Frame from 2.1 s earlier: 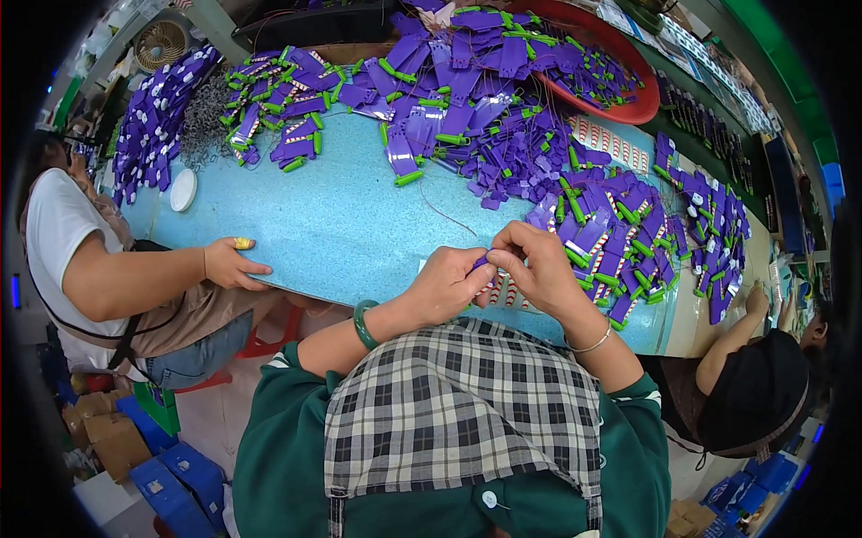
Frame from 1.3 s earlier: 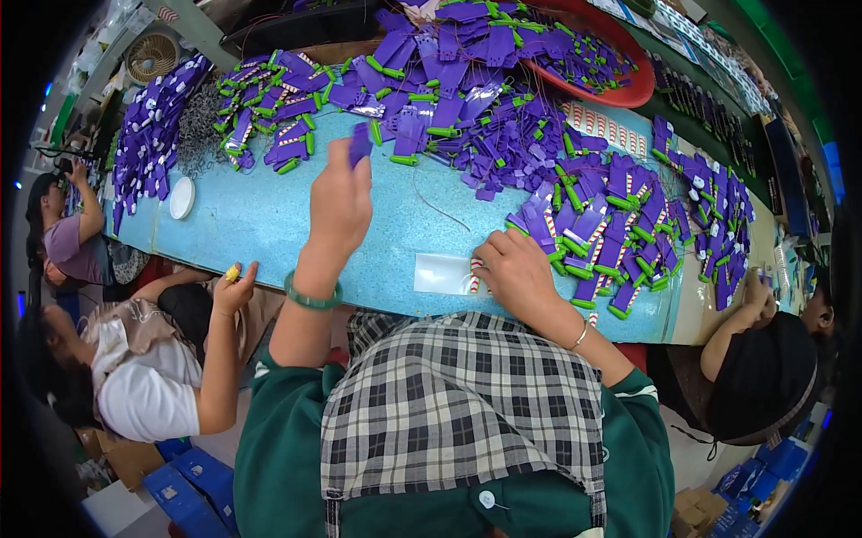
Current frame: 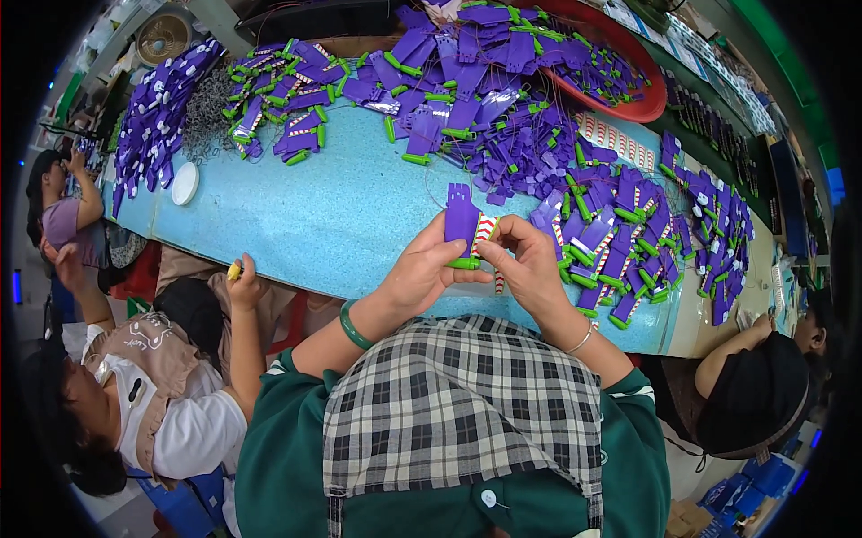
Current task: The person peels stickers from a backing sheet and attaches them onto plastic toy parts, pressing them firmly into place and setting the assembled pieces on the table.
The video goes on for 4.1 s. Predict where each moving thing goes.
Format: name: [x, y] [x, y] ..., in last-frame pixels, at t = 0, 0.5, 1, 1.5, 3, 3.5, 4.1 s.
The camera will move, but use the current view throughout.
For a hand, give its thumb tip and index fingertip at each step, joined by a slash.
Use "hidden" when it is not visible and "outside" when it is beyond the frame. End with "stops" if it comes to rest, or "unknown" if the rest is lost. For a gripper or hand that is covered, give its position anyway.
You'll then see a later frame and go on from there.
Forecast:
purple toy part with green end: [462, 225] [462, 227] [469, 238] [487, 258] [504, 253] [524, 216] [499, 223]
red and white chevron sticker: [483, 234] [483, 239] [489, 251] [472, 267] hidden [544, 219] [517, 220]
left hand: [462, 239]/[476, 213] [464, 253]/[478, 218] [483, 265]/[491, 241] [492, 256]/[497, 288] [486, 254]/[488, 246] [462, 161]/[462, 157] [469, 230]/[470, 212]
right hand: [478, 247]/[484, 245] [479, 255]/[487, 250] [488, 251]/[504, 258] [469, 267]/[466, 253] [510, 253]/[511, 238] [525, 239]/[522, 213] [506, 248]/[503, 217]

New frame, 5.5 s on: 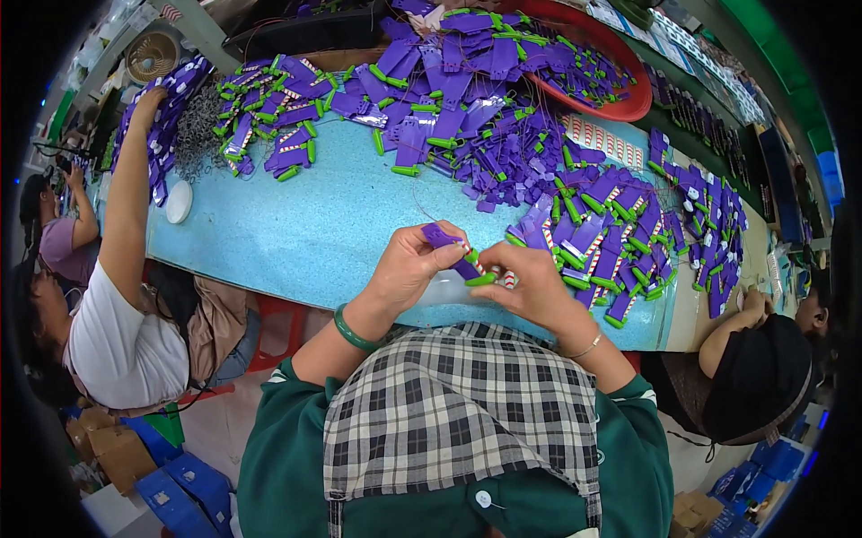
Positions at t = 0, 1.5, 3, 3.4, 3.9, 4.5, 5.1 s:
purple toy part with green end: [454, 253] [418, 231] [462, 262] [488, 261] [591, 230] stops
purple toy part with green end: [409, 145] [409, 145] [409, 145] [409, 145] [411, 139] [283, 182] [446, 257]
red and white chevron sticker: [467, 250] hidden hidden hidden [604, 236] stops
red and white chevron sticker: [487, 283] [487, 283] [487, 283] [487, 283] [487, 283] [487, 283] [471, 265]
small purple clip: hidden [506, 241] [471, 257] [496, 257] hidden hidden hidden
left hand: [457, 251]/[458, 241] [443, 234]/[445, 226] [476, 266]/[472, 272] [503, 266]/[501, 276] [419, 159]/[398, 138] [327, 178]/[323, 155] [464, 270]/[463, 268]
right hand: [485, 282]/[489, 266] [514, 235]/[513, 226] [473, 253]/[481, 245] [495, 248]/[507, 248] [608, 202]/[613, 189] [474, 272]/[478, 268] [480, 261]/[484, 246]

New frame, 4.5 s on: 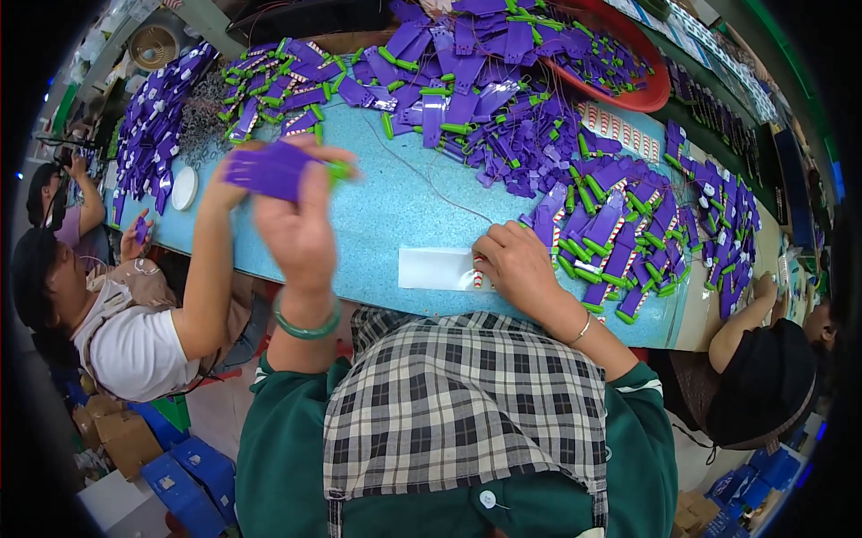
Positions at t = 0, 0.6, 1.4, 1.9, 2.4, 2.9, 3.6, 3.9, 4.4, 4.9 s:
purple toy part with green end: [280, 172] [452, 247] [459, 216] [460, 220] [468, 232] [482, 264] [477, 251] [485, 273] [483, 265] [546, 206]
red and white chevron sticker: [478, 272] [477, 256] [481, 223] [483, 229] [489, 237] [474, 268] [499, 259] [508, 273] [499, 259] [568, 210]
left hand: [327, 166]/[323, 143] [471, 260]/[470, 257] [462, 234]/[476, 205] [477, 249]/[484, 217] [476, 250]/[492, 236] [487, 246]/[493, 274] [467, 283]/[463, 284] [468, 294]/[462, 296] [461, 273]/[458, 276] [456, 164]/[458, 159]
right hand: [482, 261]/[486, 257] [487, 251]/[492, 236] [478, 239]/[487, 235] [481, 242]/[491, 241] [483, 246]/[499, 225] [497, 236]/[469, 231] [488, 232]/[490, 241] [473, 241]/[489, 261] [501, 291]/[520, 333] [537, 226]/[532, 208]

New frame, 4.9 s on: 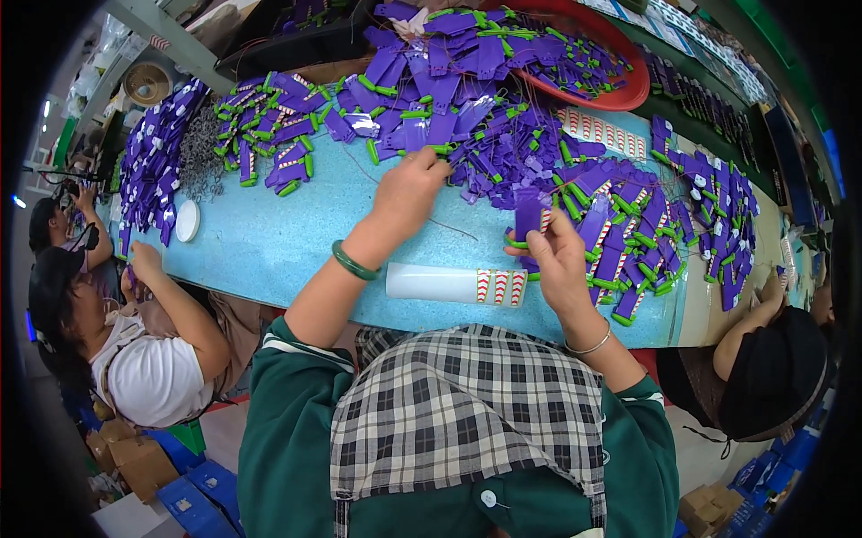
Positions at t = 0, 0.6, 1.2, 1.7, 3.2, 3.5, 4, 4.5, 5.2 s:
purple toy part with green end: [528, 218] [472, 230] [475, 253] [449, 267] [440, 241] [441, 239] [378, 224] [420, 239] [471, 265]
red and white chevron sticker: [545, 221] [485, 228] [490, 248] [459, 262] hidden hidden [395, 228] hidden hidden
small green-tipped purple piece: hidden [448, 244] [448, 242] [472, 274] hidden hidden hidden hidden hidden
small purple clip: hidden hidden hidden hidden [464, 251] [478, 255] [494, 225] [485, 228] [486, 253]
left hand: [443, 183]/[444, 177] [444, 255]/[447, 235] [445, 250]/[445, 235] [461, 272]/[459, 262] [456, 241]/[456, 227] [462, 242]/[462, 227] [390, 211]/[401, 206] [439, 237]/[448, 234] [485, 277]/[477, 266]
right hand: [524, 238]/[518, 220] [475, 256]/[461, 239] [503, 267]/[487, 241] [477, 292]/[470, 260] [483, 244]/[483, 237] [485, 241]/[484, 232] [512, 228]/[506, 221] [494, 232]/[489, 227] [485, 258]/[495, 243]

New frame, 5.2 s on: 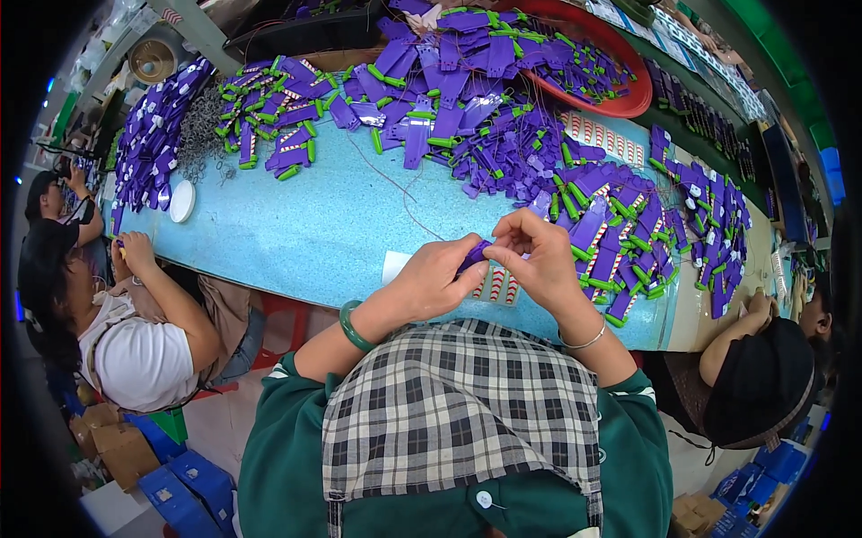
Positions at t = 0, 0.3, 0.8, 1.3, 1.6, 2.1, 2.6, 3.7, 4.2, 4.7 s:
purple toy part with green end: [474, 256] [477, 258] [466, 266] [453, 226] [558, 222] [588, 224] stops
purple toy part with green end: [416, 140] [416, 140] [416, 140] [416, 140] [416, 140] [418, 143] [420, 140] [443, 230] [460, 226] [460, 228]
red and white chevron sticker: hidden hidden [473, 280] [469, 230] [500, 230] [552, 231] [599, 232] stops
red and white chevron sticker: [480, 281] [480, 281] [480, 281] [480, 281] [480, 281] [480, 281] [480, 281] [472, 238] [481, 234] [482, 239]
left hand: [485, 270]/[476, 259] [483, 265]/[476, 267] [480, 256]/[481, 271] [464, 219]/[478, 215] [478, 195]/[475, 175] [419, 152]/[398, 147] [414, 149]/[408, 150] [468, 252]/[470, 251] [461, 239]/[475, 216] [462, 256]/[478, 221]
right hand: [485, 251]/[496, 236] [488, 257]/[492, 252] [476, 242]/[481, 239] [600, 203]/[580, 161] [568, 227]/[585, 180] [545, 253]/[551, 234] [486, 278]/[488, 267] [491, 244]/[498, 221] [477, 246]/[484, 244] [477, 251]/[485, 247]

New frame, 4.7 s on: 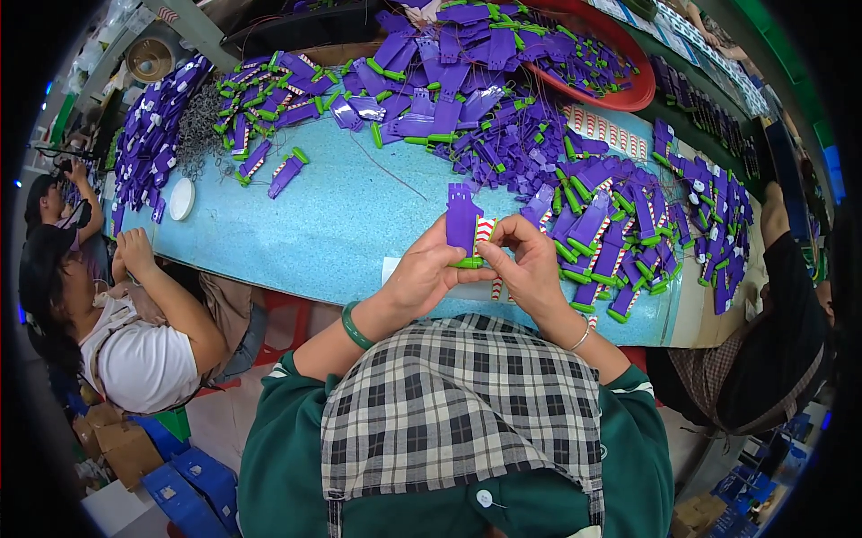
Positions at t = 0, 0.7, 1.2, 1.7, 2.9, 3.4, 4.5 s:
purple toy part with green end: [462, 223] [469, 234] [487, 263] [480, 247] [551, 214] [545, 222] [463, 247]
red and white chevron sticker: [483, 234] [490, 245] [467, 272] [487, 252] [559, 225] [549, 225] [476, 245]
small green-tipped purple piece: hidden hidden hidden hidden hidden [482, 157] [485, 264]
left hand: [463, 252]/[480, 216] [485, 261]/[492, 238] [491, 250]/[494, 290] [464, 263]/[462, 258] [500, 206]/[505, 196] [473, 165]/[472, 157] [475, 253]/[475, 240]
right hand: [479, 246]/[487, 242] [490, 248]/[505, 253] [475, 258]/[466, 252] [496, 230]/[484, 228] [540, 235]/[539, 220] [536, 240]/[535, 203] [493, 272]/[479, 228]

